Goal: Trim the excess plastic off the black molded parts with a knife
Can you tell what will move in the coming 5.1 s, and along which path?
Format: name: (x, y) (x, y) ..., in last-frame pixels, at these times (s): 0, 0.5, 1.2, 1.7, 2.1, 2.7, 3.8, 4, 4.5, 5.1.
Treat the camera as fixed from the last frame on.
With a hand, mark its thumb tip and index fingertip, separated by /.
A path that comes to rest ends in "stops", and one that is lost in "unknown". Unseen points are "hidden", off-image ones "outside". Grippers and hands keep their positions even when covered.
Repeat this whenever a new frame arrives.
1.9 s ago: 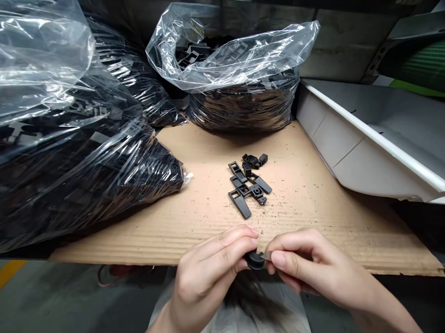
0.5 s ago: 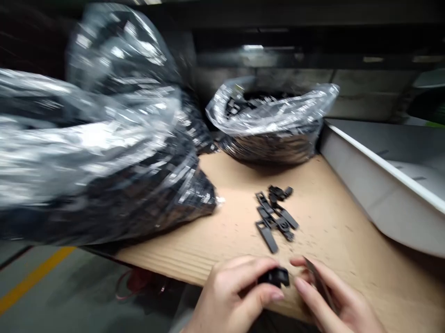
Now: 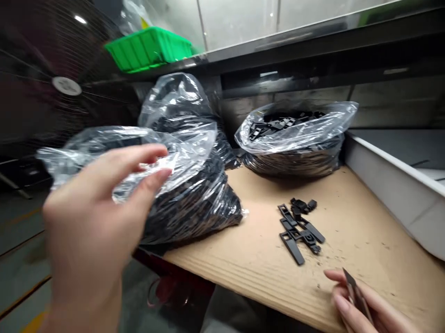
metal craft knife: hidden (368, 308) (365, 299) (332, 295) (344, 277) (329, 291) (347, 282) (361, 293) (322, 279) (320, 288)
black hook-shaped molded part: (311, 242) (316, 259) (325, 289) (311, 281) (311, 287) (312, 288) (311, 285) (307, 282) (299, 271) (304, 280)

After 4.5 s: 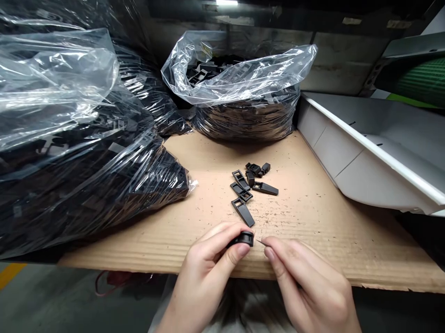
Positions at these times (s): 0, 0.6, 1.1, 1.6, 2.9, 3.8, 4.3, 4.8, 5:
metal craft knife: (265, 244) (261, 256) (277, 251) (270, 251) (272, 257) (276, 246) (284, 247) (291, 247) (293, 247)
black hook-shaped molded part: (244, 240) (246, 249) (250, 250) (255, 254) (254, 241) (252, 242) (71, 188) hidden hidden
left hand: (246, 245)/(256, 235) (249, 251)/(262, 247) (238, 252)/(255, 237) (237, 256)/(256, 243) (252, 251)/(258, 229) (253, 249)/(258, 232) (70, 187)/(80, 162) (214, 199)/(223, 201) (241, 191)/(252, 194)
right hand: (274, 261)/(263, 249) (263, 261)/(266, 291) (279, 257)/(271, 273) (268, 256)/(288, 295) (277, 268)/(263, 246) (278, 256)/(264, 262) unknown

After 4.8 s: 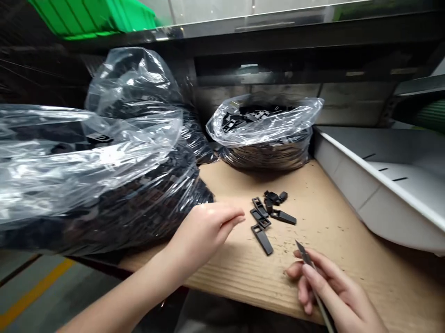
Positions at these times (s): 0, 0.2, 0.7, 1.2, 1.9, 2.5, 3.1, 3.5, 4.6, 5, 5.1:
metal craft knife: (313, 277) (315, 277) (311, 263) (312, 271) (300, 284) (307, 282) (299, 281) (298, 279) (296, 272) (295, 286) (295, 310)
black hook-shaped molded part: (272, 198) (272, 198) (275, 195) (282, 262) (287, 269) (284, 272) (288, 274) (282, 265) (280, 265) (281, 274) (282, 274)
left hand: (242, 221)/(248, 224) (262, 216)/(273, 219) (280, 193)/(280, 190) (275, 267)/(290, 255) (279, 281)/(294, 264) (275, 282)/(292, 269) (279, 284)/(299, 267) (279, 274)/(290, 255) (278, 274)/(292, 264) (274, 276)/(294, 270) (273, 275)/(294, 273)
right hand: (304, 268)/(291, 258) (306, 265)/(291, 255) (306, 262)/(289, 252) (289, 268)/(283, 253) (306, 296)/(287, 281) (315, 286)/(306, 297) (301, 281)/(307, 312) (310, 290)/(310, 320) (308, 290)/(294, 272) (296, 290)/(302, 326) (295, 301)/outside

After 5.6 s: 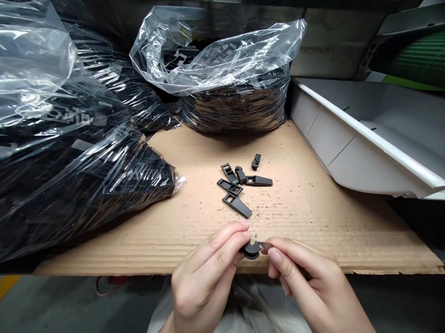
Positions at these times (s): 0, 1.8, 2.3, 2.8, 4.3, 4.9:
black hook-shaped molded part: (256, 162) (256, 162) (256, 162) (242, 243) (246, 252) (244, 254)

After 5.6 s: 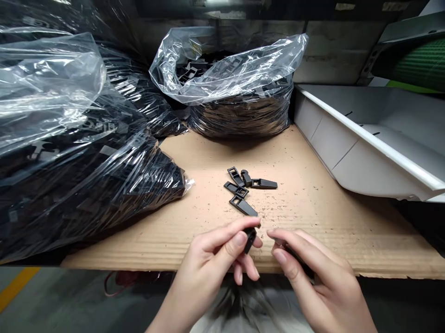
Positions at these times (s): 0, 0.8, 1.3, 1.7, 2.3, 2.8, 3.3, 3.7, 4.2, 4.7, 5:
metal craft knife: (284, 246) (262, 255) (260, 258) (269, 245) (284, 246) (267, 245) (268, 246) (268, 257) (279, 247) (273, 250) (272, 256)
black hook-shaped molded part: (249, 239) (250, 247) (251, 251) (247, 255) (252, 243) (252, 247) (253, 247) (254, 252) (252, 253) (257, 255) (258, 260)
left hand: (249, 235)/(258, 220) (251, 257)/(261, 250) (249, 256)/(258, 249) (247, 260)/(259, 252) (249, 250)/(255, 224) (253, 251)/(271, 254) (252, 254)/(269, 257) (250, 257)/(271, 257) (241, 253)/(258, 238) (239, 257)/(258, 242) (241, 258)/(262, 244)
right hand: (279, 254)/(266, 239) (271, 265)/(256, 264) (270, 264)/(258, 264) (275, 252)/(264, 248) (291, 262)/(278, 251) (280, 261)/(266, 248) (278, 260)/(263, 250) (274, 262)/(263, 280) (282, 254)/(281, 276) (279, 255)/(281, 280) (271, 259)/(278, 289)

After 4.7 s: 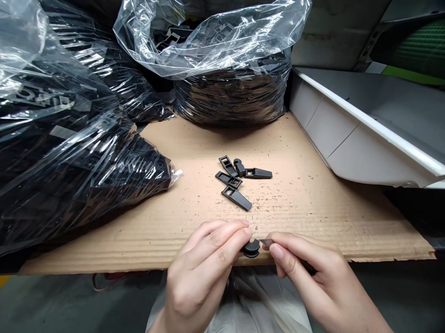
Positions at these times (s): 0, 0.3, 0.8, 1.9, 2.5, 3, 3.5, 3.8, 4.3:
metal craft knife: (268, 242) (267, 249) (274, 276) hidden hidden (278, 248) (287, 224) (264, 241) (265, 228)
black hook-shaped molded part: (240, 167) (240, 167) (240, 167) (240, 167) (244, 160) (252, 227) (246, 240) (243, 236) (243, 245)
left hand: (232, 252)/(253, 236) (234, 253)/(256, 238) (247, 251)/(258, 236) unknown
right hand: (274, 248)/(276, 274) (266, 253)/(273, 283) (273, 278)/(268, 302) unknown

